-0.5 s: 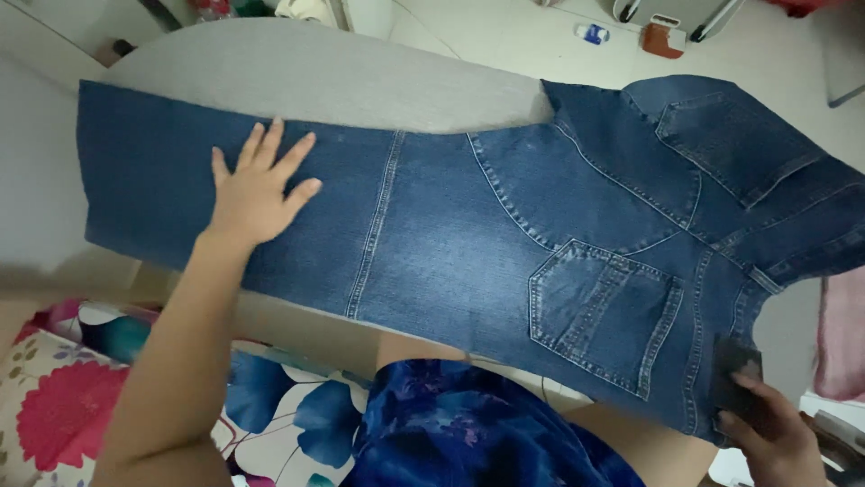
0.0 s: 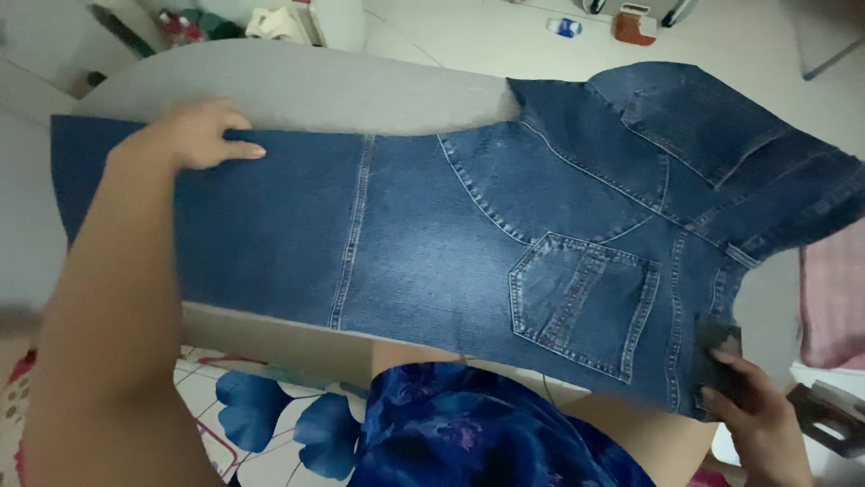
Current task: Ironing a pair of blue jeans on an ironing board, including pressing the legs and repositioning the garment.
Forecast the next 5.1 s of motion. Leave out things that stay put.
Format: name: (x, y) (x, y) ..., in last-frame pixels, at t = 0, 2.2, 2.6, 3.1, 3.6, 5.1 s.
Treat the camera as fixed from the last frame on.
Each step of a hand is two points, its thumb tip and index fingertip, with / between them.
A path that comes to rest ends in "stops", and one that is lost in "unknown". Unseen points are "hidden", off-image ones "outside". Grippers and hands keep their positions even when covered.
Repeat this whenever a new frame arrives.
blue jeans with black waist patch: (514, 212) (515, 201) (508, 198) (503, 200) stops
right hand: (706, 392)/(713, 355) (723, 368)/(732, 339) (723, 298)/(741, 286) (718, 299)/(720, 294) (810, 418)/(803, 416) (820, 423)/(834, 437)

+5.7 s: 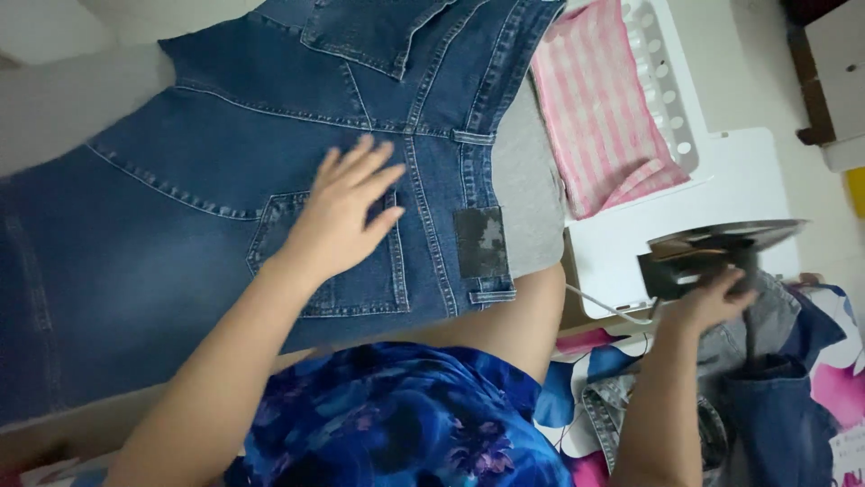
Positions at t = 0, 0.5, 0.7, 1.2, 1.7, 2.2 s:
black and white clothes iron: (710, 257) (613, 261) (534, 263) (501, 236) stops
left hand: (403, 211)/(405, 167) (361, 250)/(353, 189) stops

